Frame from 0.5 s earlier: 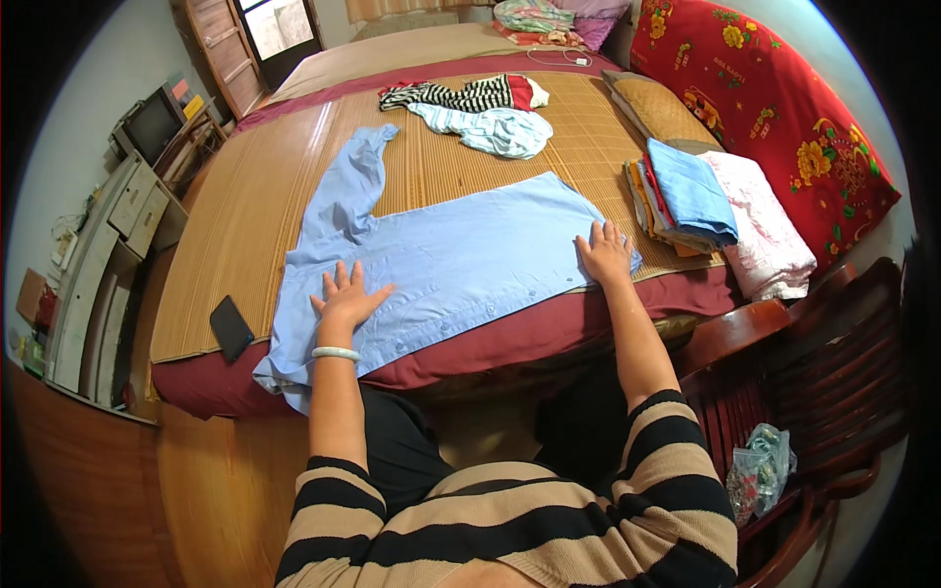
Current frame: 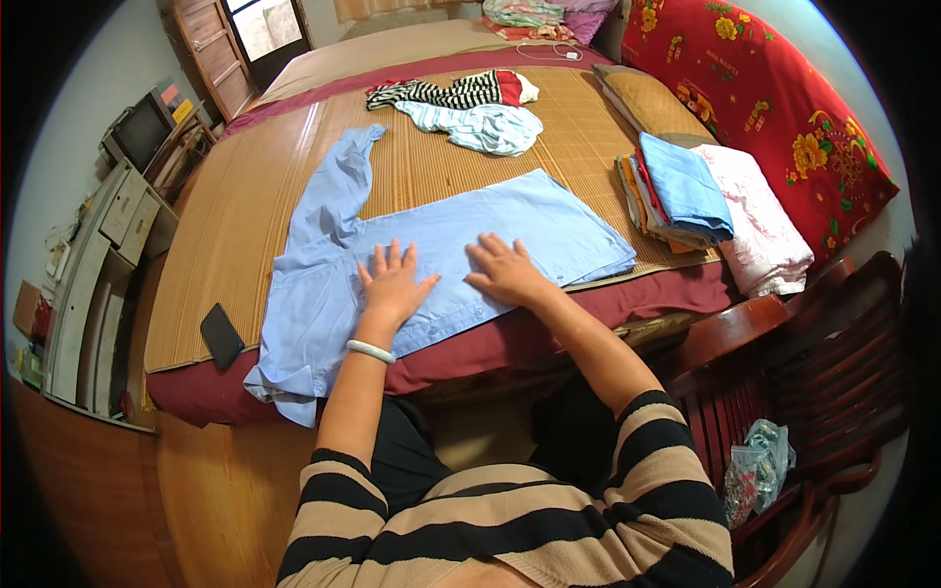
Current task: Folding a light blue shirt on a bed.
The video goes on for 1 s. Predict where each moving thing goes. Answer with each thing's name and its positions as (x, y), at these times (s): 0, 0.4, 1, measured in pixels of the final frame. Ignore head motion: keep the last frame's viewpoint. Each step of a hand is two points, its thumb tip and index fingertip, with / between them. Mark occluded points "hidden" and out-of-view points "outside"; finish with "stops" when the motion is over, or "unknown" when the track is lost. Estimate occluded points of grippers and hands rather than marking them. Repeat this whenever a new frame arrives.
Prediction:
left hand: (431, 279)/(403, 245) (403, 270)/(375, 245) (405, 267)/(376, 242)
right hand: (473, 276)/(477, 244) (527, 235)/(541, 211) (504, 256)/(514, 226)

